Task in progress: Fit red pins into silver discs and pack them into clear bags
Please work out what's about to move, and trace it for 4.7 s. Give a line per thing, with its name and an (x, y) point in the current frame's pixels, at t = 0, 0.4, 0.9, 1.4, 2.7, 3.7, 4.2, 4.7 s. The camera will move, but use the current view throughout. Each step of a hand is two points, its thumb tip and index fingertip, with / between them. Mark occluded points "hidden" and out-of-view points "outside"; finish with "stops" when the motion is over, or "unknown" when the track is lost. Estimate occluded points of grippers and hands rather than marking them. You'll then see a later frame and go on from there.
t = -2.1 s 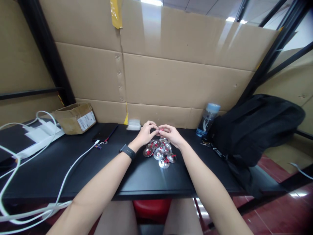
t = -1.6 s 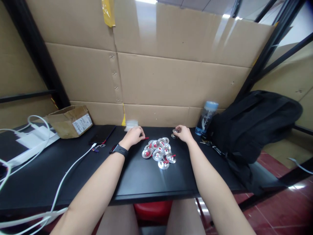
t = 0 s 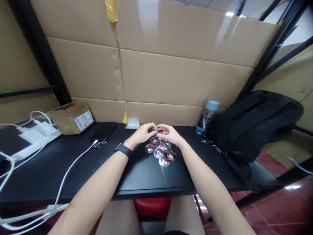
silver disc: (158, 131) (167, 128) (175, 134) (172, 132) hidden hidden hidden hidden
silver disc: hidden hidden hidden hidden (158, 133) (176, 133) stops
red pin: (159, 132) (151, 131) (148, 135) (148, 133) hidden hidden hidden hidden
red pin: hidden hidden hidden hidden (158, 135) (148, 133) (148, 133) hidden
left hand: (157, 132)/(157, 132) (149, 131)/(148, 132) (145, 135)/(146, 136) (147, 134)/(147, 134) (157, 134)/(158, 134) (146, 132)/(145, 132) (148, 133)/(148, 133) (154, 142)/(155, 142)
right hand: (157, 135)/(155, 128) (165, 132)/(165, 126) (174, 136)/(174, 133) (169, 134)/(167, 131) (159, 132)/(160, 135) (173, 135)/(175, 133) (174, 133)/(174, 131) (175, 128)/(175, 129)

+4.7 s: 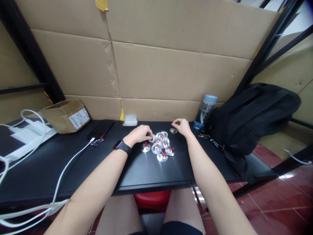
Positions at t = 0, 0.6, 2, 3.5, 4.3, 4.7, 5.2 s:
silver disc: (152, 138) (152, 136) (158, 123) (172, 129) hidden hidden hidden
silver disc: (146, 148) (146, 148) (146, 148) (147, 130) (154, 131) (157, 125) (162, 127)
red pin: (151, 136) (151, 136) (150, 124) hidden hidden hidden hidden
red pin: (146, 144) (146, 144) (146, 144) (145, 126) (155, 130) (158, 124) (151, 128)
left hand: (151, 138)/(153, 138) (152, 136)/(149, 138) (149, 125)/(150, 126) (148, 127)/(149, 129) (155, 128)/(154, 125) (154, 126)/(152, 122) (150, 128)/(148, 124)
right hand: (173, 124)/(173, 125) (169, 124)/(169, 125) (158, 129)/(158, 121) unknown

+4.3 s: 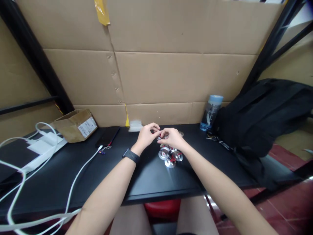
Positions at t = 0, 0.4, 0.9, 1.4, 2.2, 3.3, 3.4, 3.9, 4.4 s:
silver disc: (161, 136) (162, 129) (168, 130) (181, 132) hidden hidden hidden hidden hidden
silver disc: hidden hidden hidden hidden (166, 143) (165, 130) stops
red pin: (161, 136) (163, 129) (157, 131) (152, 131) hidden hidden hidden hidden hidden
left hand: (161, 132)/(160, 129) (160, 130)/(158, 126) (156, 132)/(154, 128) (148, 133)/(150, 129) (166, 147)/(165, 146) (161, 129)/(161, 127) (161, 130)/(160, 127) (163, 131)/(161, 129) (163, 131)/(164, 131)
right hand: (159, 142)/(162, 138) (160, 134)/(167, 129) (165, 131)/(170, 126) (179, 134)/(181, 131) (173, 134)/(173, 132) (162, 136)/(166, 128) (162, 135)/(166, 126) stops

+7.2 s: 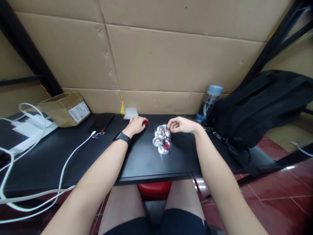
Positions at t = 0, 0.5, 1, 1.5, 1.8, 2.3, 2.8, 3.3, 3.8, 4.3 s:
silver disc: (169, 130) (165, 122) (160, 121) (158, 121) (160, 122) (165, 126) (165, 138) (165, 132) (174, 123) hidden
red pin: (170, 131) (167, 123) (160, 121) (154, 119) (160, 122) (152, 118) (146, 122) hidden hidden hidden
left hand: (144, 124)/(148, 121) (150, 124)/(152, 119) (159, 123)/(160, 123) (154, 121)/(154, 121) (158, 123)/(158, 122) (150, 120)/(150, 119) (143, 125)/(143, 124) (143, 123)/(142, 123) (144, 121)/(143, 123) (146, 123)/(146, 124)
right hand: (171, 133)/(169, 130) (167, 123)/(165, 119) (161, 124)/(160, 117) (160, 126)/(160, 121) (157, 130)/(157, 118) (162, 125)/(164, 121) (165, 144)/(162, 138) (165, 130)/(166, 129) (175, 127)/(175, 126) (168, 137)/(166, 133)

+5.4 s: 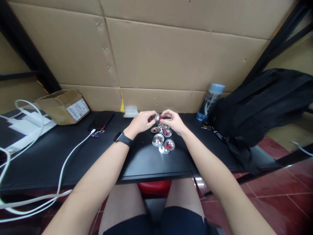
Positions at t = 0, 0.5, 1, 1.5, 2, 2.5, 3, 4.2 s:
silver disc: (158, 118) (174, 115) (175, 121) (175, 122) hidden hidden hidden hidden
silver disc: (155, 130) (155, 130) (155, 130) (155, 130) (159, 119) (162, 117) (176, 121) hidden
red pin: (157, 118) (147, 120) hidden hidden hidden hidden hidden hidden
red pin: (155, 130) (155, 130) (155, 130) (156, 130) (161, 120) (152, 116) (146, 122) hidden
left hand: (157, 120)/(158, 119) (143, 121)/(143, 121) (142, 124)/(141, 124) (155, 130)/(155, 131) (157, 120)/(158, 120) (150, 117)/(150, 118) (144, 123)/(143, 123) (151, 123)/(150, 123)
right hand: (159, 121)/(163, 117) (174, 113)/(177, 111) (179, 121)/(178, 118) (179, 123)/(176, 121) (157, 126)/(157, 116) (162, 119)/(163, 119) (176, 119)/(178, 118) (160, 127)/(157, 126)

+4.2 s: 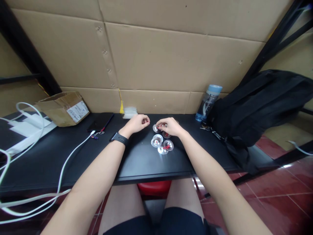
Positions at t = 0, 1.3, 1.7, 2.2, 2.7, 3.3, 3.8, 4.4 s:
silver disc: (156, 127) (174, 122) (175, 122) hidden hidden hidden hidden hidden
silver disc: hidden (160, 127) (160, 127) (159, 127) (160, 123) (158, 119) (161, 118) (173, 120)
red pin: (159, 127) (146, 122) (146, 122) hidden hidden hidden hidden hidden
red pin: hidden (160, 128) (160, 128) (159, 127) (160, 123) (157, 122) (155, 121) (145, 122)
left hand: (150, 124)/(149, 124) (143, 122)/(143, 122) (143, 122)/(143, 121) (151, 123)/(152, 124) (160, 126)/(158, 125) (156, 122)/(156, 123) (152, 120)/(151, 122) (143, 120)/(142, 122)
right hand: (159, 128)/(156, 127) (173, 124)/(173, 120) (173, 124)/(172, 121) (161, 128)/(157, 126) (158, 121)/(160, 118) (156, 123)/(157, 117) (160, 125)/(161, 115) (171, 124)/(173, 120)

